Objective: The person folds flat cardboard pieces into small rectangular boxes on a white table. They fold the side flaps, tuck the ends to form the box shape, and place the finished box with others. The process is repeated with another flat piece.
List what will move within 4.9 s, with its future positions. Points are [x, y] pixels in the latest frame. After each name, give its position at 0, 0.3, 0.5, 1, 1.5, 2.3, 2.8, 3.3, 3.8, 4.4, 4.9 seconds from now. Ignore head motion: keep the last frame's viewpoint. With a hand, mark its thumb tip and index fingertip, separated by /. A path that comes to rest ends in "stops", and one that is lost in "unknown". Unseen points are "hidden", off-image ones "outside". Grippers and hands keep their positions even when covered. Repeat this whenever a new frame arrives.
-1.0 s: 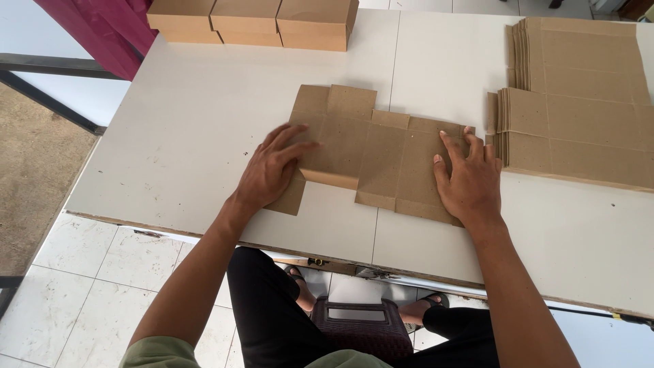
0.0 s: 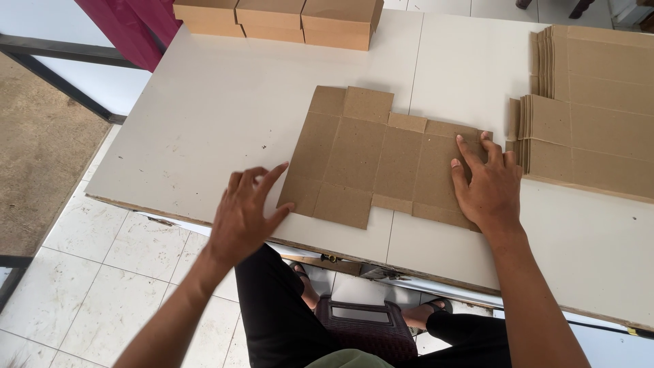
left hand: [295, 206]/[287, 167] [298, 205]/[290, 174] [293, 212]/[289, 178] [295, 232]/[286, 190] [306, 231]/[297, 186] [310, 234]/[298, 192] [287, 205]/[299, 192] [331, 183]/[312, 132] [318, 171]/[297, 126] [247, 137]/[274, 118] [310, 127]/[302, 107]

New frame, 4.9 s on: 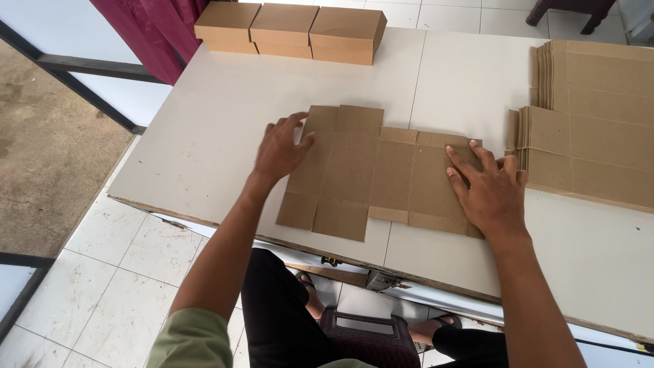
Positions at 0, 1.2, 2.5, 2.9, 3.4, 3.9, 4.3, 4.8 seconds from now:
left hand: [314, 135]/[307, 117] [329, 107]/[340, 97] [319, 145]/[337, 126] [308, 130]/[315, 121] [325, 96]/[325, 96] [371, 135]/[370, 113] [361, 209]/[353, 175] [376, 334]/[384, 295]
right hand: [450, 170]/[450, 154] [457, 166]/[455, 151] [464, 167]/[457, 150] [465, 166]/[457, 148] [464, 167]/[455, 149] [464, 168]/[454, 150] stops

